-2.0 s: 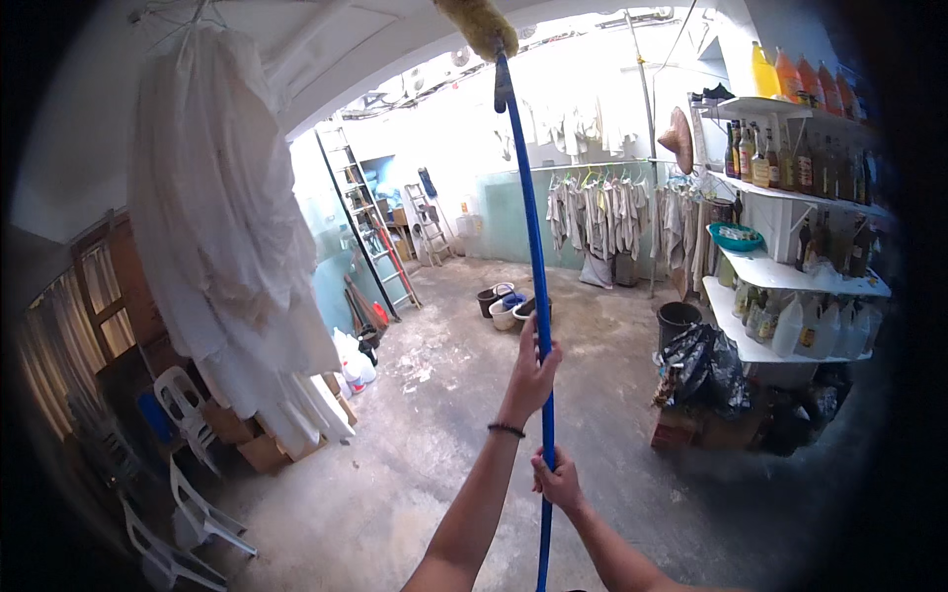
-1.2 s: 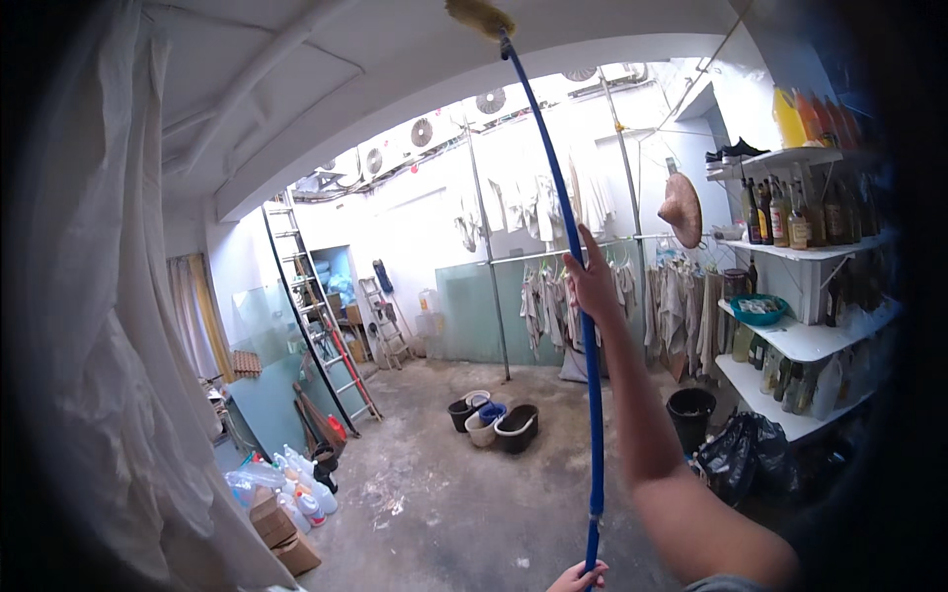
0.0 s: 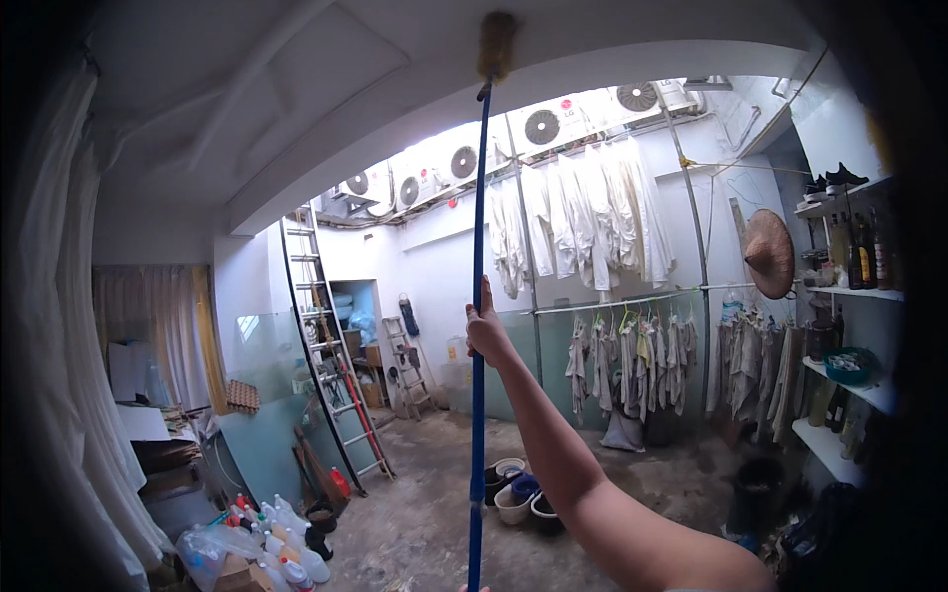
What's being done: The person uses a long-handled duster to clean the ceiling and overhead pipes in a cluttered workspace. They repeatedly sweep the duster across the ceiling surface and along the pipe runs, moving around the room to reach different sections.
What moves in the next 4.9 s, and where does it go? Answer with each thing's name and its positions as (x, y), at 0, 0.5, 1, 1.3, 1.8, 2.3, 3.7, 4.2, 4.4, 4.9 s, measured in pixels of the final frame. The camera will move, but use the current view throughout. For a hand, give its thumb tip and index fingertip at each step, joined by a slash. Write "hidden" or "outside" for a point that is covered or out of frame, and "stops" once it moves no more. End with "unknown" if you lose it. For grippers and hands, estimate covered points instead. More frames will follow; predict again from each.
long blue-handled duster with yellow head: (478, 274) (392, 295) (341, 329) (374, 284) (405, 293) (338, 313) (311, 337) (323, 336) (314, 340) (295, 352)
left hand: (485, 588)/(480, 588) outside outside outside outside outside outside (347, 566)/(345, 570) (339, 561)/(334, 558) outside
right hand: (468, 309)/(487, 280) (389, 329)/(410, 299) (345, 350)/(363, 323) (363, 297)/(388, 266) (352, 370)/(384, 327) (320, 351)/(344, 324) (306, 341)/(322, 321) (321, 373)/(344, 350) (320, 380)/(334, 361) (302, 368)/(314, 351)

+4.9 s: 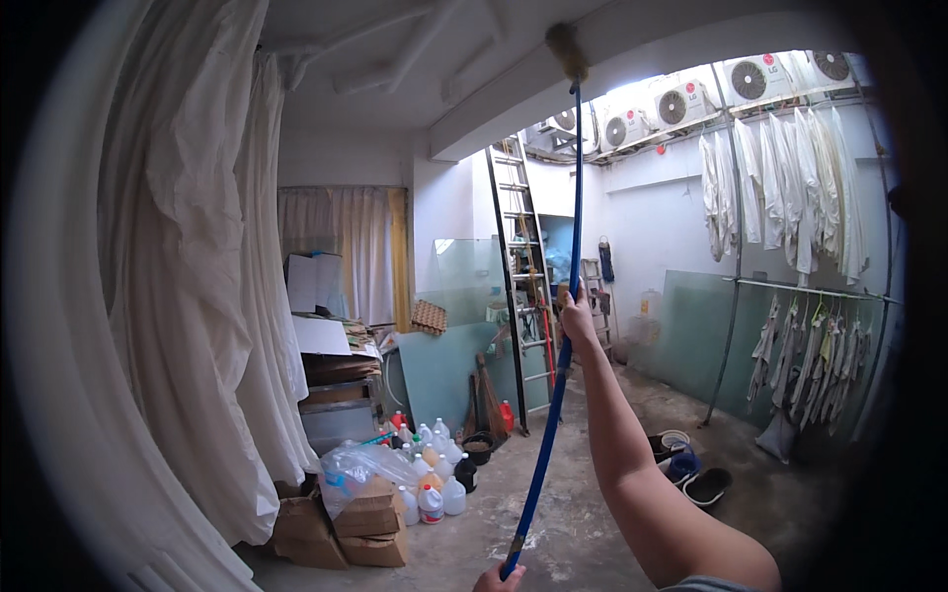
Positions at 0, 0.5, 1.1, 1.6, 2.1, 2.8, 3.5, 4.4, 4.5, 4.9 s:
long blue-handled duster with yellow head: (575, 274) (542, 273) (531, 260) (527, 259) (502, 263) (493, 272) (496, 275) (485, 258) (482, 257) (468, 256)
left hand: (521, 567)/(522, 566) (528, 515)/(531, 504) (528, 444)/(522, 450) (534, 411)/(531, 420) (510, 384)/(507, 395) (510, 351)/(508, 356) (515, 381)/(511, 386) (503, 353)/(498, 350) (499, 349)/(494, 347) (479, 342)/(476, 344)
right hand: (566, 293)/(579, 277) (529, 287)/(542, 272) (524, 316)/(528, 302) (518, 296)/(526, 283) (505, 350)/(505, 342) (496, 377)/(509, 351) (519, 358)/(518, 347) (484, 296)/(489, 287) (483, 294)/(488, 285) (467, 286)/(471, 278)

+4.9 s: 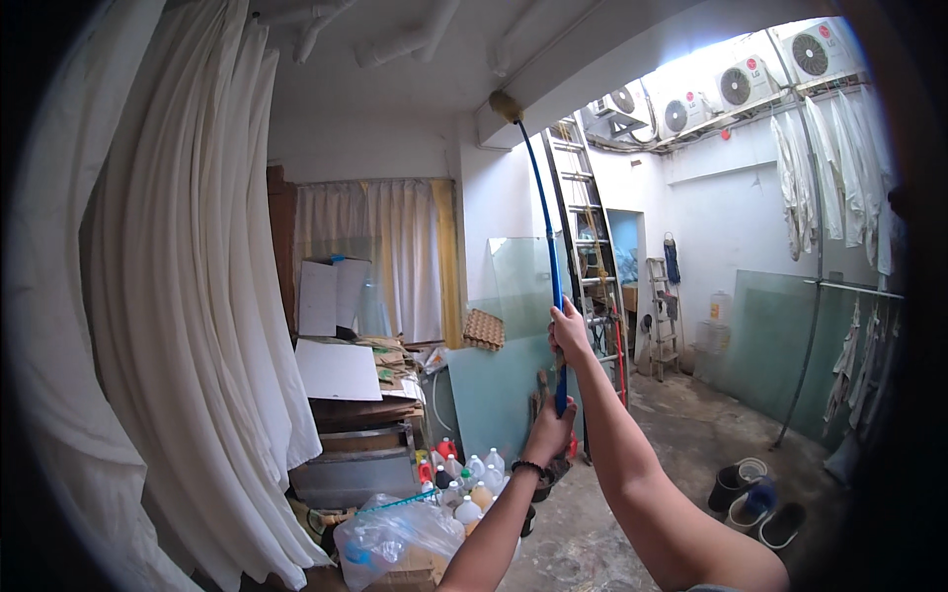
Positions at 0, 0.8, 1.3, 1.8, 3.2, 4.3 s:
long blue-handled duster with yellow head: (554, 260) (556, 252) (573, 245) (576, 244) (572, 255) (525, 247)
left hand: (573, 402)/(566, 402) (573, 381)/(568, 376) (588, 373)/(580, 369) (600, 394)/(593, 391) (595, 390)/(587, 387) (575, 383)/(564, 381)
right hand: (552, 309)/(556, 295) (549, 292)/(547, 285) (562, 281)/(563, 270) (571, 303)/(569, 290) (569, 305)/(564, 297) (529, 302)/(525, 288)

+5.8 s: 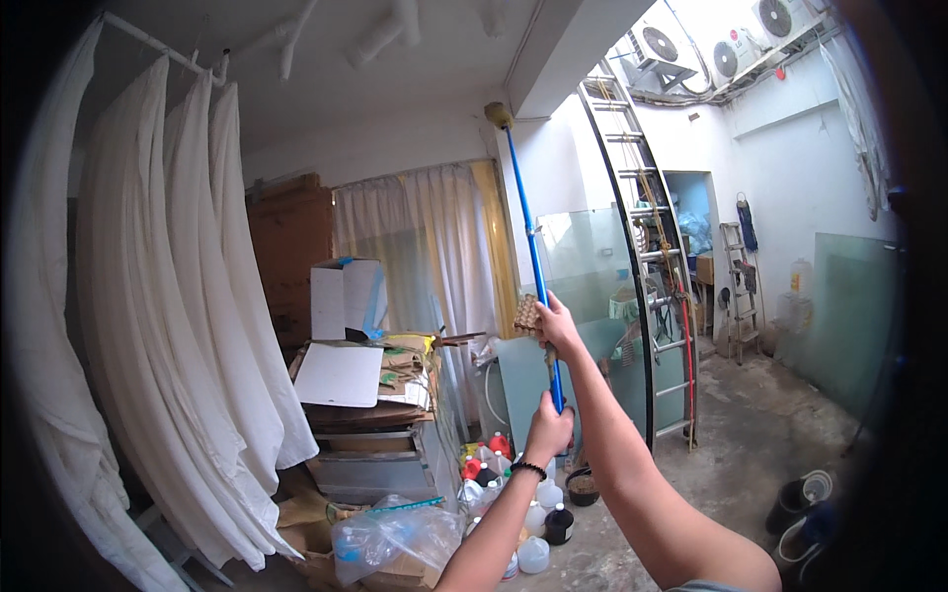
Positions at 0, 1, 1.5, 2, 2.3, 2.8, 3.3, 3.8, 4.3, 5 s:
long blue-handled duster with yellow head: (533, 249) (490, 238) (511, 232) (484, 235) (452, 238) (400, 246) (380, 248) (434, 226) (475, 233) (507, 247)
left hand: (567, 407)/(561, 405) (512, 337)/(510, 334) (529, 325)/(525, 318) (513, 336)/(506, 330) (484, 338)/(478, 331) (450, 340)/(445, 336) (428, 342)/(423, 339) (468, 330)/(464, 326) (504, 344)/(499, 337) (551, 390)/(545, 378)
right hand: (536, 304)/(536, 293) (493, 262)/(494, 260) (513, 255)/(513, 254) (488, 266)/(486, 265) (455, 271)/(454, 269) (410, 280)/(410, 276) (388, 280)/(388, 278) (438, 257)/(439, 252) (477, 269)/(478, 262) (516, 300)/(518, 285)

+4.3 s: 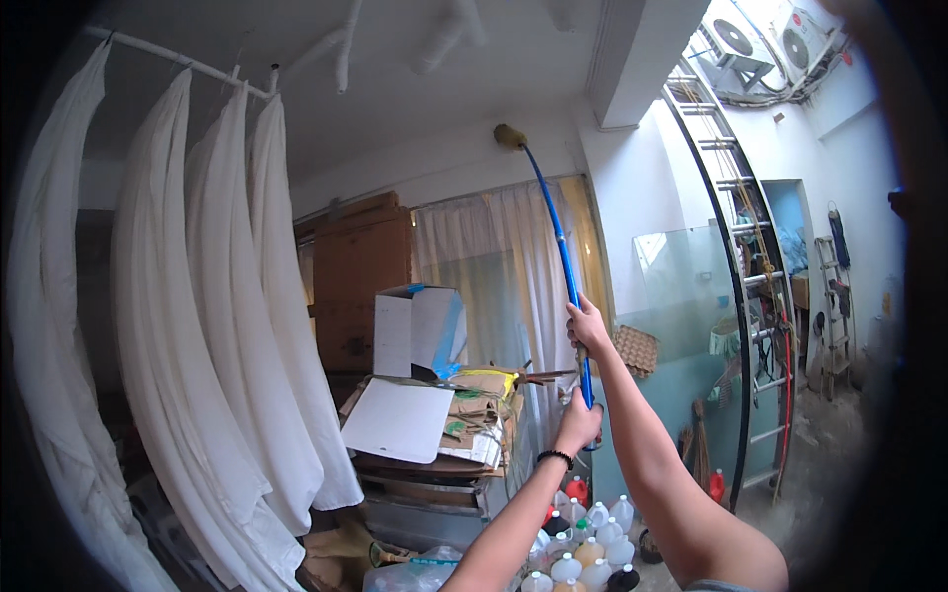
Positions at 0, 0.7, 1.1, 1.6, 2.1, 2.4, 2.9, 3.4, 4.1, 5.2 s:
long blue-handled duster with yellow head: (566, 259) (607, 277) (653, 302) (691, 310) (607, 306) (552, 315) (512, 310) (586, 287) (642, 311) (605, 347)
left hand: (597, 406)/(591, 396) (648, 467)/(642, 447) (633, 456)/(634, 439) (710, 362)/(702, 359) (632, 346)/(632, 356) (577, 343)/(574, 352) (534, 329)/(530, 338) (607, 307)/(601, 304) (670, 379)/(666, 377) (617, 394)/(610, 385)
right hand: (569, 305)/(569, 296) (616, 348)/(619, 327) (669, 413)/(678, 383) (708, 497)/(729, 460) (644, 534)/(663, 487) (642, 566)/(649, 547) (612, 568)/(617, 553) (627, 573)/(630, 566) outside outside

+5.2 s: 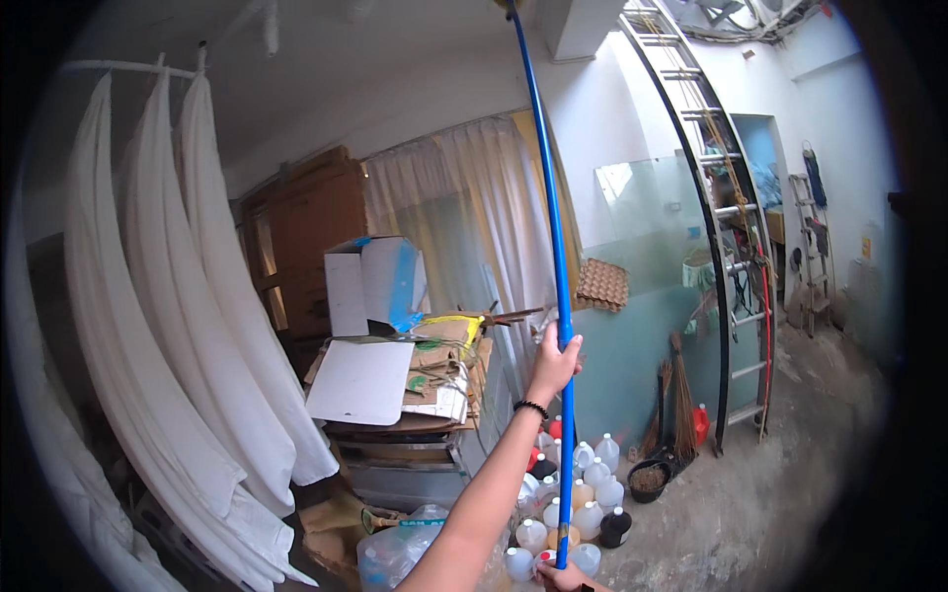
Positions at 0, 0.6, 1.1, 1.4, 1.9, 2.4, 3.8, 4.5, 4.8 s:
long blue-handled duster with yellow head: (561, 281) (543, 272) (596, 299) (629, 304) (633, 283) (602, 234) (557, 165) (505, 180) (499, 188)
left hand: (576, 334)/(569, 323) (573, 331)/(551, 313) (598, 357)/(584, 333) (625, 371)/(614, 346) (632, 358)/(620, 334) (623, 325)/(604, 301) (565, 374)/(563, 362) (531, 375)/(531, 369) (528, 373)/(529, 369)
right hand: (539, 564)/(539, 567) (571, 515)/(574, 518) (556, 541)/(557, 548) (570, 542)/(565, 549) (590, 529)/(583, 549) (595, 512)/(596, 519) (565, 264)/(568, 248) (514, 297)/(518, 280) (511, 309)/(517, 292)

